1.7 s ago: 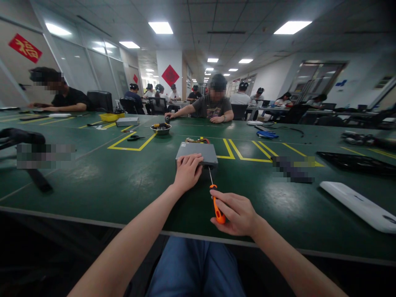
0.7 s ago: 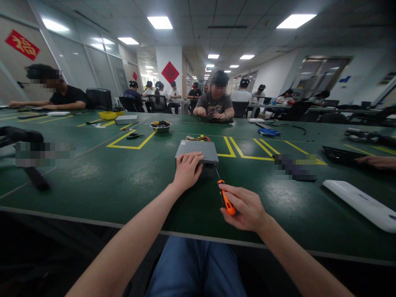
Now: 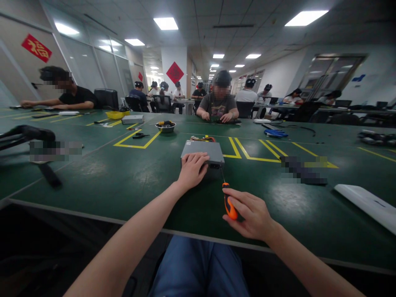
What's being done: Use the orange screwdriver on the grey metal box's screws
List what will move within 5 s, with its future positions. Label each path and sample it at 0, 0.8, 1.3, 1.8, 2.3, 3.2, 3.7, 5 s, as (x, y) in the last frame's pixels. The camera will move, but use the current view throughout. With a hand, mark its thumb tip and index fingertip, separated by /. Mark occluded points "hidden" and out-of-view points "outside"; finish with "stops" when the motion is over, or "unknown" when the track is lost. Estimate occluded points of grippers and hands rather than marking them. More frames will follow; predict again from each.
orange and black screwdriver: (227, 195) (225, 194) (225, 194) (226, 193) (227, 193) (226, 193) (226, 194) (213, 194)
right hand: (225, 216)/(225, 203) (223, 218)/(218, 200) (225, 216)/(220, 200) (228, 217)/(220, 200) (228, 219)/(222, 199) (224, 222)/(219, 200) (221, 216)/(225, 203) (209, 219)/(207, 206)

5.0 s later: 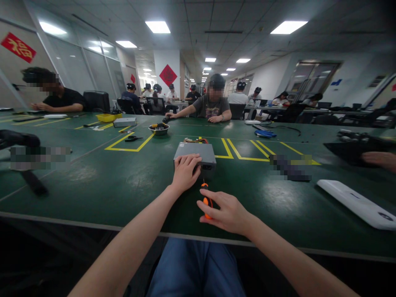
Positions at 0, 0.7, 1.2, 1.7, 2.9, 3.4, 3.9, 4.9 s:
right hand: (202, 219)/(200, 207) (199, 214)/(197, 205) (203, 215)/(204, 201) (200, 217)/(199, 205) (199, 217)/(194, 203) (197, 217)/(192, 201) (196, 219)/(190, 204) (198, 219)/(193, 203)

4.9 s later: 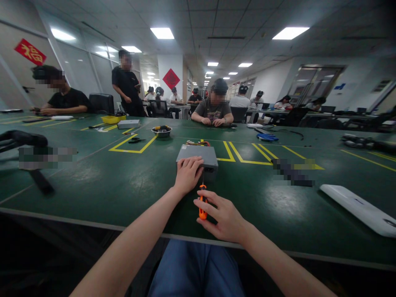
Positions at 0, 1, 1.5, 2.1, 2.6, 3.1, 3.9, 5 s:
orange and black screwdriver: (203, 196) (220, 195) (222, 194) (222, 194) (224, 194) (221, 196) stops
left hand: (202, 168)/(204, 163) (202, 169)/(204, 163) (200, 167)/(205, 165) (197, 164)/(200, 168) (196, 165)/(200, 171) (197, 166)/(202, 166) (198, 170)/(206, 164) (199, 169)/(206, 164)
right hand: (200, 221)/(196, 204) (218, 213)/(218, 203) (222, 211)/(220, 203) (222, 211)/(220, 202) (223, 210)/(221, 201) (221, 218)/(216, 203) (221, 222)/(217, 202) (219, 219)/(214, 206)

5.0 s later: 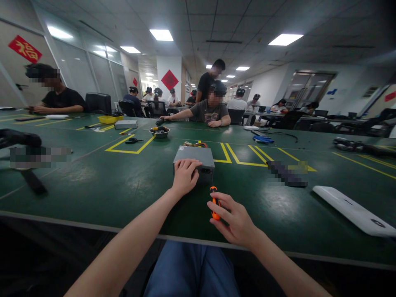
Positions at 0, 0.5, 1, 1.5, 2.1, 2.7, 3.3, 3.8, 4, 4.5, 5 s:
right hand: (214, 219)/(209, 206) (211, 221)/(207, 207) (209, 222)/(208, 208) (209, 222)/(208, 207) (209, 223)/(208, 204) (211, 222)/(209, 202) (208, 222)/(206, 205) (211, 220)/(207, 203) (213, 218)/(215, 205) (210, 220)/(213, 210) (205, 217)/(209, 208)

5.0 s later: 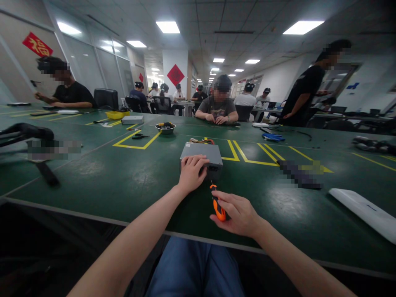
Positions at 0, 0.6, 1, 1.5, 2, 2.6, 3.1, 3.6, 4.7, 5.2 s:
orange and black screwdriver: (215, 196) (213, 196) (213, 196) (210, 195) (214, 193) (211, 196) (212, 195) (211, 195) (210, 191) (208, 190)
right hand: (213, 217)/(217, 208) (211, 217)/(215, 209) (209, 217)/(212, 209) (210, 220)/(212, 210) (212, 218)/(208, 206) (207, 221)/(211, 210) (210, 218)/(211, 210) (208, 216)/(211, 209) (207, 204)/(207, 203) (207, 206)/(200, 205)

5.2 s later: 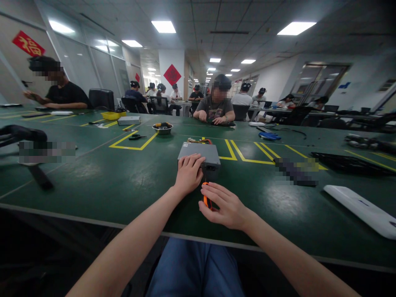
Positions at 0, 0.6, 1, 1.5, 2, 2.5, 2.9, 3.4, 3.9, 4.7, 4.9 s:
orange and black screwdriver: (206, 190) (209, 197) (210, 194) (225, 199) (228, 195) (229, 193) (229, 193) (228, 192) stops
right hand: (205, 205)/(198, 205) (209, 208)/(204, 207) (210, 197)/(209, 199) (225, 202)/(220, 202) (227, 199)/(224, 197) (227, 197)/(226, 196) (227, 197)/(225, 197) (226, 197)/(222, 193) (220, 216)/(219, 201) (225, 208)/(220, 207) (222, 208)/(222, 208)

